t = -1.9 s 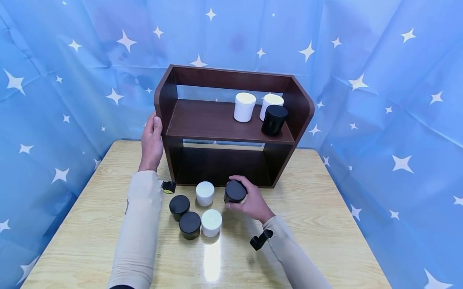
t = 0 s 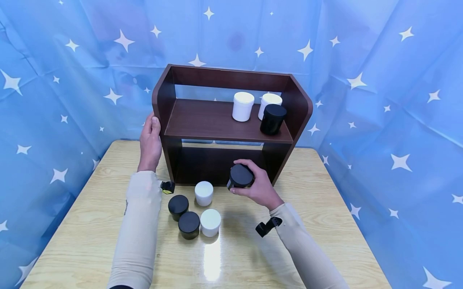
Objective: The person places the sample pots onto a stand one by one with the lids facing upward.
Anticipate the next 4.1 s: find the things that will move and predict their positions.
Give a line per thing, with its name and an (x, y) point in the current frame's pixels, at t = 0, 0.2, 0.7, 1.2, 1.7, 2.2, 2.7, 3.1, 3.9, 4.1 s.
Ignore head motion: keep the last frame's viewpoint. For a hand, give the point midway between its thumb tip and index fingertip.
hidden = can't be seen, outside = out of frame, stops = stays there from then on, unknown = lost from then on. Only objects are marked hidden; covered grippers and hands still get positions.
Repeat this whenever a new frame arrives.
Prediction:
black sample pot: (241, 177) (241, 176) (241, 174) (242, 171) (243, 169) (249, 156) (252, 138) (249, 135) (245, 123) (245, 122)
right hand: (237, 176) (237, 176) (237, 173) (238, 170) (239, 169) (245, 155) (249, 136) (248, 131) (247, 118) (247, 117)

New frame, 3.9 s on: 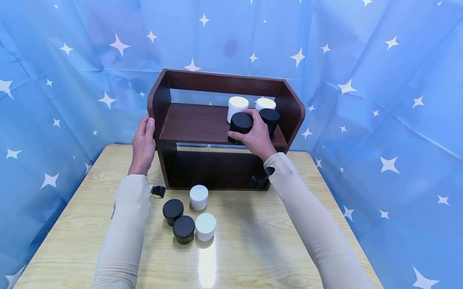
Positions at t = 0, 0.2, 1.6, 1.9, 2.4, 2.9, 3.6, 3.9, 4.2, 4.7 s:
right hand: (241, 122) (242, 121) (241, 114) (241, 114) (241, 113) (240, 109) (238, 102) (233, 103) (225, 114) (206, 143)

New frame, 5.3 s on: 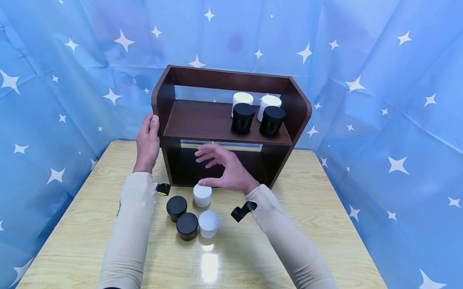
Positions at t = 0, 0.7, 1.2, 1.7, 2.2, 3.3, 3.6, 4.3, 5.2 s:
right hand: (203, 165) (205, 192) (208, 205) (209, 214) (207, 221) (206, 226) (207, 226) (209, 224) (211, 218)

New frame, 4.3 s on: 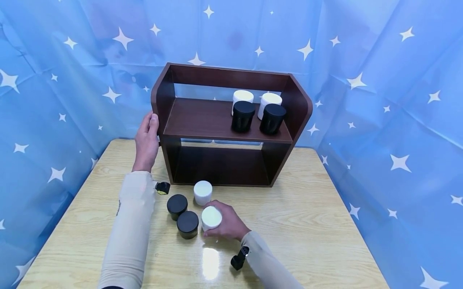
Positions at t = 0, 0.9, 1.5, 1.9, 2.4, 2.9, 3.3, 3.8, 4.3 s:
white sample pot: (211, 219) (214, 215) (216, 208) (217, 203) (221, 195) (219, 193) (218, 186) (220, 174) (219, 170)
right hand: (209, 222) (212, 217) (213, 209) (214, 206) (217, 197) (216, 194) (215, 187) (217, 177) (215, 170)

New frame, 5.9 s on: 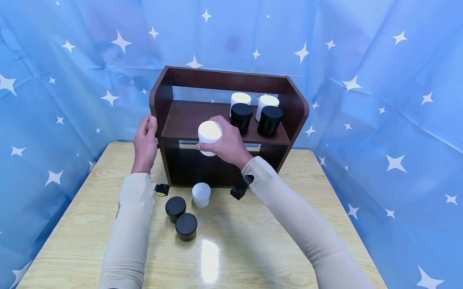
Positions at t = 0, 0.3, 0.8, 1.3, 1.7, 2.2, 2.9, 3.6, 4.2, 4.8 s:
white sample pot: (210, 137) (209, 136) (208, 128) (206, 125) (204, 122) (205, 118) (208, 112) (209, 107) stops
right hand: (208, 134) (207, 132) (207, 124) (207, 119) (206, 116) (207, 111) (212, 105) (212, 101) (214, 99) (210, 94)

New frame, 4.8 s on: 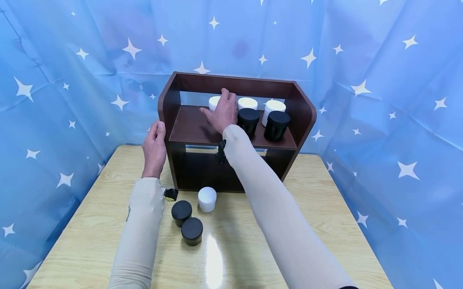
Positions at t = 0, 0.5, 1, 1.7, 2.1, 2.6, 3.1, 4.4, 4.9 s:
right hand: (217, 98) (213, 89) (205, 84) (200, 131) (199, 161) (205, 175) (207, 180) (206, 191) (204, 197)

